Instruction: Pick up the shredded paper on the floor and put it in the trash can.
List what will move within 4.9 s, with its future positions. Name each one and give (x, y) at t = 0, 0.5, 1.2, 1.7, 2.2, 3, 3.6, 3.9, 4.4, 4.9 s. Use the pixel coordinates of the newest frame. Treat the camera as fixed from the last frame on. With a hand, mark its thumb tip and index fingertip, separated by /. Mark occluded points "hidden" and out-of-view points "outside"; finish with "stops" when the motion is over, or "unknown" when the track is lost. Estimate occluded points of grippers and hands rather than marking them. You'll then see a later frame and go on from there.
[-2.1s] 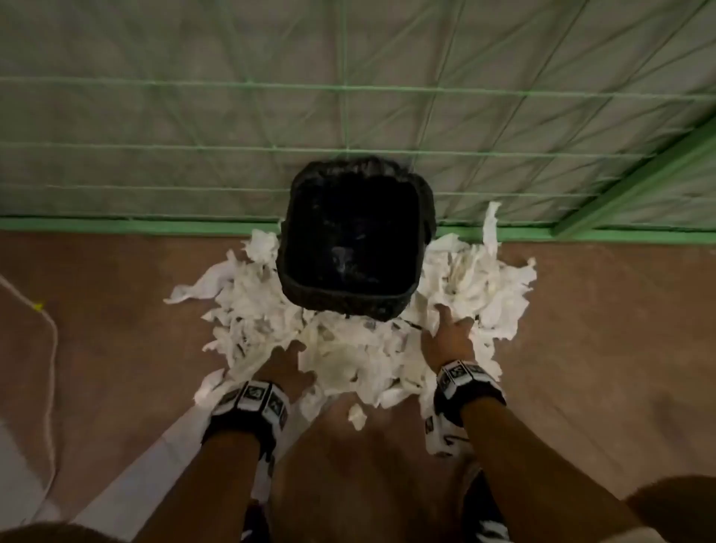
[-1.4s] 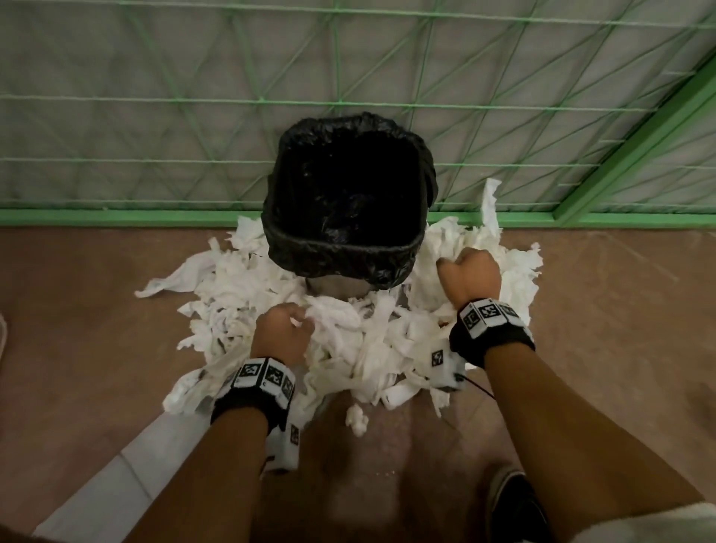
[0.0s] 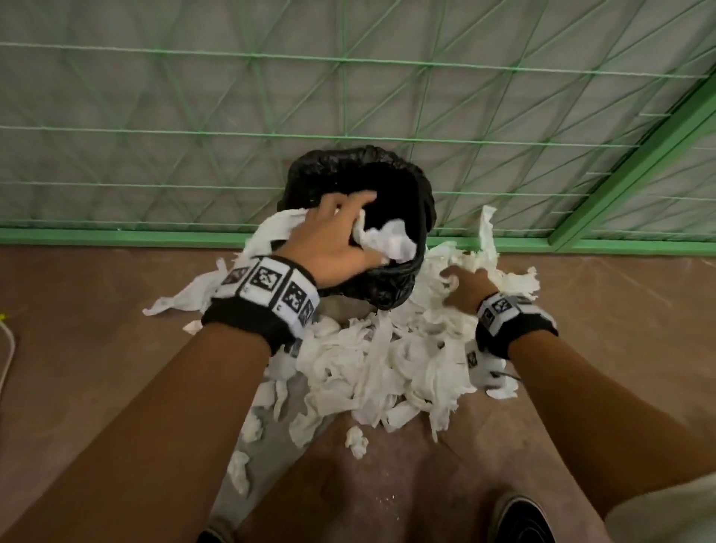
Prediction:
white paper strips: (375, 237) (286, 238) (326, 230) hidden hidden hidden hidden hidden hidden hidden
white paper strips: (439, 289) (458, 285) (359, 156) (352, 247) (352, 247) (352, 247) (352, 247) hidden hidden hidden
white paper strips: hidden hidden hidden (401, 354) (451, 299) (514, 214) (365, 149) hidden hidden hidden
white paper strips: hidden hidden hidden hidden (309, 371) (288, 331) (269, 129) (386, 220) (358, 233) (358, 233)
white paper strips: hidden hidden hidden hidden hidden hidden hidden hidden (437, 324) (485, 222)
left hand: (379, 258)/(376, 204) (399, 275)/(386, 262) (333, 230)/(335, 218) (321, 348)/(316, 331) (294, 317)/(290, 326) (259, 306)/(280, 297) (235, 73)/(242, 92) (361, 218)/(367, 210) (297, 335)/(287, 318) (299, 354)/(306, 351)
right hand: (444, 299)/(446, 280) (466, 270)/(462, 263) (373, 124)/(374, 132) (406, 362)/(401, 334) (456, 278)/(454, 277) (520, 149)/(497, 150) (358, 147)/(367, 170) (467, 180)/(456, 172) (433, 314)/(441, 315) (508, 208)/(492, 209)

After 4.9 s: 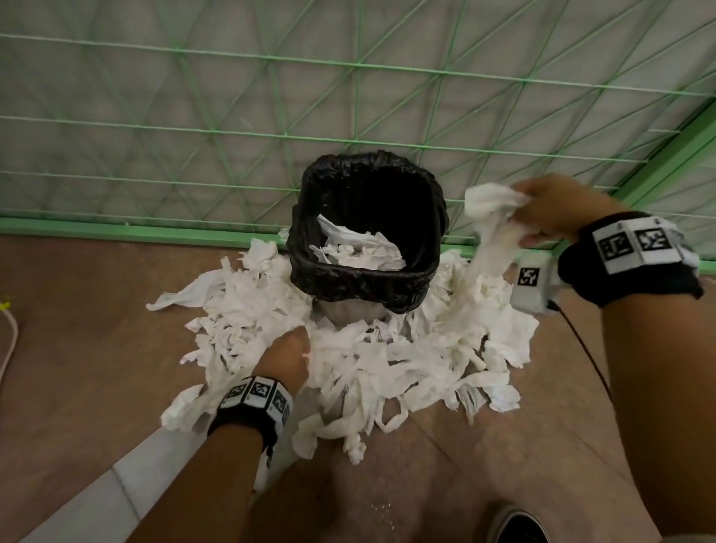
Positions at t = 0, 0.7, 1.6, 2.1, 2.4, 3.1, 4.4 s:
white paper strips: (492, 230) (419, 131) (376, 234) hidden hidden hidden hidden
white paper scraps: hidden hidden hidden (406, 337) (439, 319) (495, 80) hidden
left hand: (300, 354)/(308, 352) (280, 316)/(273, 321) (347, 225)/(351, 188) (307, 393)/(322, 375) (295, 380)/(295, 358) (254, 332)/(255, 323) (247, 200)/(251, 186)
right hand: (516, 217)/(499, 217) (448, 75)/(438, 66) (362, 400)/(355, 376) (405, 342)/(405, 337) (450, 324)/(460, 320) (533, 47)/(538, 38) (344, 418)/(348, 416)

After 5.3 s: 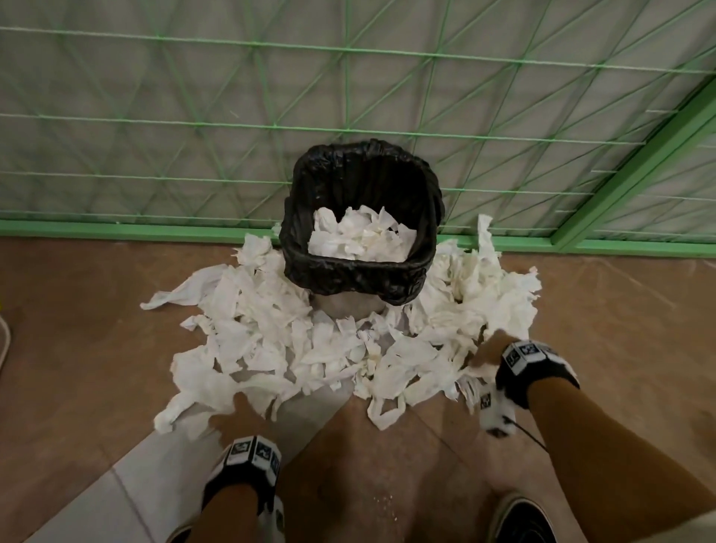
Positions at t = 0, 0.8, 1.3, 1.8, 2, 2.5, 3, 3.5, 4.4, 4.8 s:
long white paper strip: (479, 356) (445, 273) (413, 197) (423, 189) (421, 160) (362, 228) (362, 228) hidden hidden hidden
white paper scraps: hidden hidden hidden hidden hidden (465, 314) (506, 226) (365, 223) hidden hidden
white paper scraps: hidden hidden hidden hidden hidden hidden hidden hidden (500, 281) (518, 196)
left hand: (259, 410)/(231, 402) (226, 169)/(246, 162) (314, 199)/(327, 175) (297, 371)/(297, 350) (286, 363)/(286, 359) (272, 315)/(267, 313) (239, 257)/(247, 260) (254, 106)/(258, 104) (270, 357)/(261, 337) (237, 347)/(231, 331)

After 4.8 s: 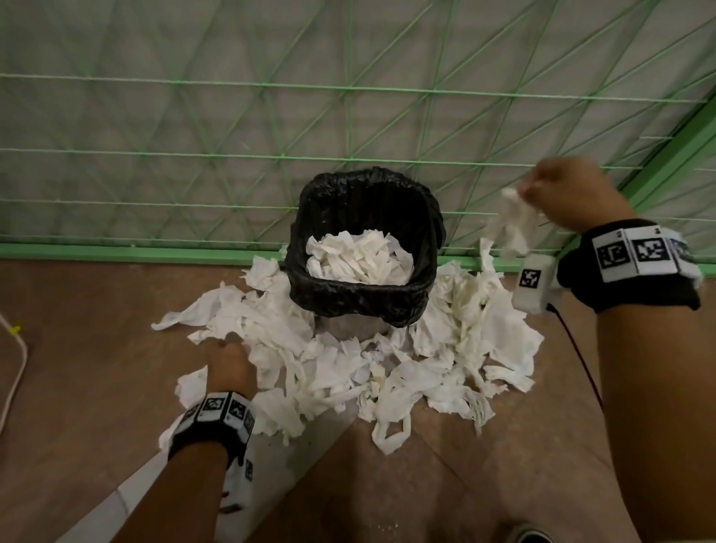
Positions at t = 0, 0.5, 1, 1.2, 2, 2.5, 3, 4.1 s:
white paper scraps: (515, 222) (413, 194) (397, 238) hidden hidden hidden hidden hidden
white paper scraps: hidden hidden (325, 102) (358, 224) (366, 242) hidden hidden hidden
wide white paper piece: hidden hidden (418, 379) (421, 378) (428, 344) (449, 98) (371, 232) hidden
white paper scraps: hidden hidden hidden hidden hidden (341, 363) (331, 354) (371, 245)
white paper strips: hidden hidden hidden hidden hidden hidden (482, 315) (500, 105)
left hand: (243, 368)/(237, 352) (212, 342)/(203, 334) (320, 129)/(321, 95) (386, 258)/(371, 254) (361, 232)/(360, 235) (376, 413)/(377, 386) (312, 354)/(313, 339) (344, 239)/(358, 216)
right hand: (526, 186)/(523, 190) (425, 123)/(419, 135) (442, 360)/(459, 346) (443, 387)/(450, 364) (446, 321)/(452, 329) (508, 40)/(501, 84) (463, 329)/(476, 296) (545, 48)/(551, 59)

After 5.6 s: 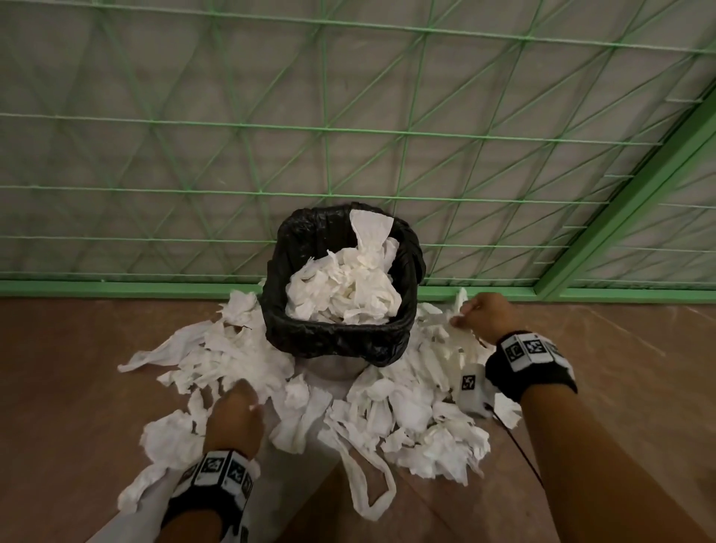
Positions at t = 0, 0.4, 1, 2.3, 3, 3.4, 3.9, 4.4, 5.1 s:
white paper strips: (456, 341) (475, 211) (383, 245) (352, 285) hidden hidden hidden hidden hidden
left hand: (257, 409)/(256, 407) (241, 376)/(234, 377) (196, 315)/(191, 313) (271, 261)/(280, 252) (272, 268)/(281, 267) (331, 292)/(330, 311) (271, 417)/(244, 380) (227, 384)/(221, 389) (260, 158)/(257, 153)
right hand: (452, 320)/(463, 321) (490, 163)/(474, 160) (406, 231)/(391, 229) (377, 284)/(348, 289) (480, 388)/(505, 372) (514, 244)/(501, 235) (442, 231)/(429, 229) (475, 408)/(495, 372) (382, 179)/(370, 195)

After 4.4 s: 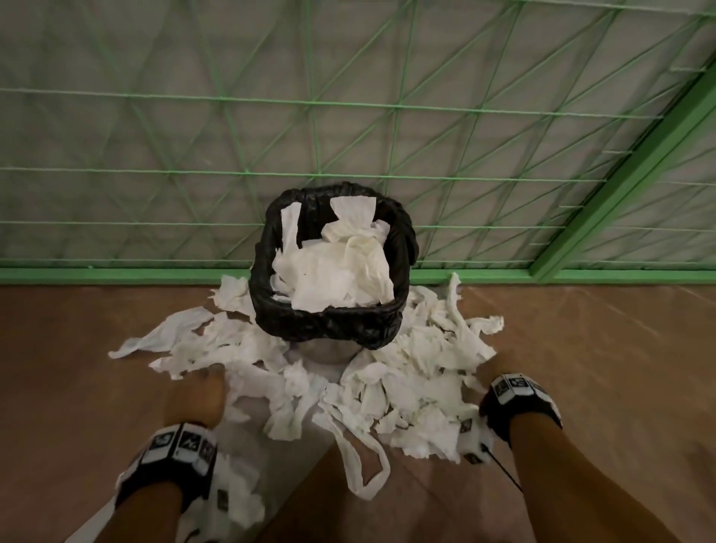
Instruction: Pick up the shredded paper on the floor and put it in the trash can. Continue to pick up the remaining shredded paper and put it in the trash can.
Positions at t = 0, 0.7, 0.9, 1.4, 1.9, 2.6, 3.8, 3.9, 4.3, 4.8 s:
white paper scraps: hidden (256, 178) (324, 247) (327, 272) (311, 268) hidden hidden hidden hidden hidden
white paper scraps: hidden hidden hidden (458, 316) (474, 278) (354, 230) hidden hidden hidden hidden
white paper strips: hidden hidden hidden hidden hidden hidden (478, 283) (488, 217) (352, 201) (345, 248)
left hand: (218, 368)/(213, 374) (237, 129)/(236, 124) (309, 248)/(324, 246) (349, 290)/(336, 269) unknown
right hand: (468, 389)/(488, 353) (371, 154)/(359, 172) (455, 211)/(446, 209) (447, 336)/(463, 321) (472, 270)/(484, 274) (346, 214)/(341, 207) (483, 256)/(481, 264) (496, 199)/(481, 210) (346, 197)/(345, 169) (443, 431)/(456, 386)

